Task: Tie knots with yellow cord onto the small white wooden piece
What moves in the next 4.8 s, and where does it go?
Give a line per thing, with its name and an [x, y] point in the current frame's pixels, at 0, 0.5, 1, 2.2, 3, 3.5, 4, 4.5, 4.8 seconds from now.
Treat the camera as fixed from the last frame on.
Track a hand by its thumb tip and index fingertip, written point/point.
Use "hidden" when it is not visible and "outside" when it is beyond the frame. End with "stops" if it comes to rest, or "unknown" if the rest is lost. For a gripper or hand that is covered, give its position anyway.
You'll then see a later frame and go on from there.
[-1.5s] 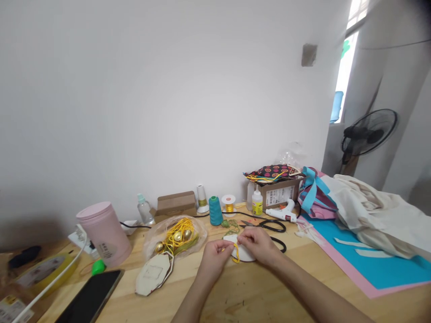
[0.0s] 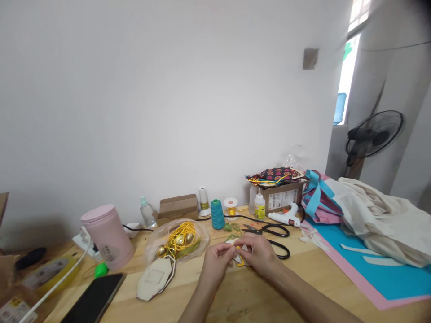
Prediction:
left hand: [237, 246]/[238, 249] [236, 246]/[235, 244] [235, 247]/[235, 245] [236, 247]/[232, 248] [235, 247]/[230, 240] [235, 248]/[230, 239] [237, 248]/[236, 248] [237, 247]/[238, 250] [237, 248]/[239, 249]
right hand: [237, 247]/[233, 246] [237, 248]/[232, 246] [238, 248]/[233, 246] [237, 245]/[233, 249] [258, 222]/[259, 231] [236, 252]/[237, 253] [237, 245]/[237, 254] [240, 238]/[241, 253] [245, 228]/[244, 236]

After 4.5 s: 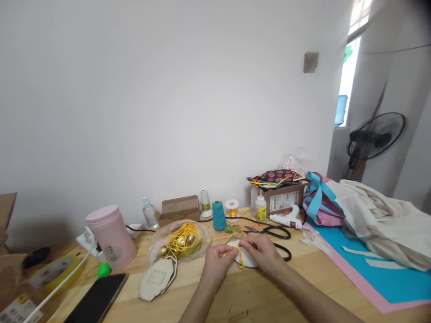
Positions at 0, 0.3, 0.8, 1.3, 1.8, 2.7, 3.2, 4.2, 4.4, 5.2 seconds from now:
right hand: [242, 240]/[243, 254] [247, 229]/[245, 238] [250, 225]/[247, 231] [240, 244]/[240, 251] [240, 241]/[241, 248] [239, 244]/[240, 251] [239, 245]/[244, 253] [242, 242]/[250, 254] [242, 241]/[250, 254] [239, 247]/[242, 254]

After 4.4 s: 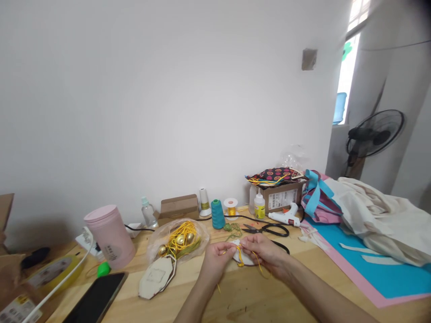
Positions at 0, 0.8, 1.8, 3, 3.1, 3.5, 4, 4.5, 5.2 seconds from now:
left hand: [238, 247]/[238, 248] [236, 247]/[235, 248] [236, 247]/[236, 248] [237, 245]/[237, 250] [237, 244]/[237, 250] [236, 245]/[235, 246] [235, 245]/[233, 245] [236, 249]/[232, 242] [233, 246]/[230, 241]
right hand: [241, 239]/[248, 252] [237, 245]/[240, 252] [244, 238]/[239, 242] [235, 257]/[229, 247] [234, 253]/[230, 247] [237, 247]/[231, 246] [237, 247]/[232, 247] [238, 247]/[235, 249] [250, 224]/[251, 225]

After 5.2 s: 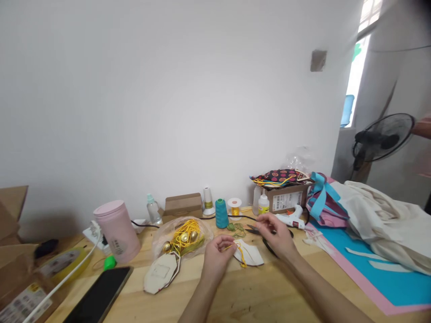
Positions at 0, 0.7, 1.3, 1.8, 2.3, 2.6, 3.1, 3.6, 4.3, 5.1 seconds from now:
left hand: [238, 245]/[234, 240] [243, 248]/[240, 245] [245, 251]/[246, 249] [242, 247]/[243, 248] [238, 243]/[239, 243] [241, 246]/[240, 248] [242, 245]/[245, 252] [238, 245]/[241, 248] unknown
right hand: [256, 225]/[256, 225] [240, 243]/[240, 250] [240, 243]/[239, 249] [246, 233]/[245, 238] [252, 227]/[251, 231] [240, 244]/[236, 244] [245, 242]/[243, 248] stops

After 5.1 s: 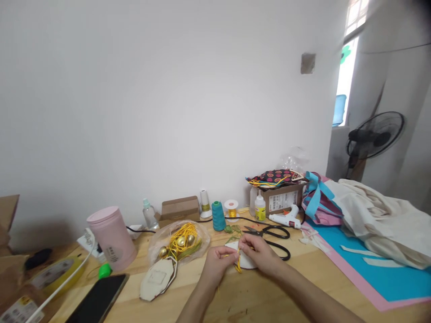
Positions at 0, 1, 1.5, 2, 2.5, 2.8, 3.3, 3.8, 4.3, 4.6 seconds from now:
right hand: [240, 245]/[240, 252] [242, 245]/[240, 252] [242, 245]/[239, 252] [241, 243]/[239, 250] [243, 242]/[241, 248] [242, 242]/[241, 249] [242, 243]/[240, 250] [243, 238]/[242, 246] [248, 235]/[246, 245] [244, 243]/[234, 240]

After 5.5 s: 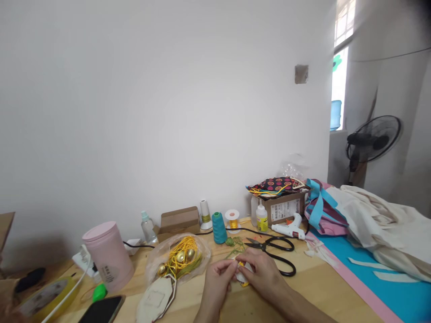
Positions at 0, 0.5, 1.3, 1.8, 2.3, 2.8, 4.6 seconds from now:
left hand: [238, 261]/[241, 265] [239, 262]/[238, 261] [238, 263]/[233, 253] [242, 268]/[240, 261] [241, 266]/[242, 266] [239, 265]/[240, 267] [237, 260]/[240, 262]
right hand: [241, 264]/[235, 264] [243, 263]/[236, 263] [242, 261]/[239, 266] [240, 261]/[241, 267] [247, 253]/[249, 260] [241, 258]/[238, 242] [245, 247]/[248, 257]

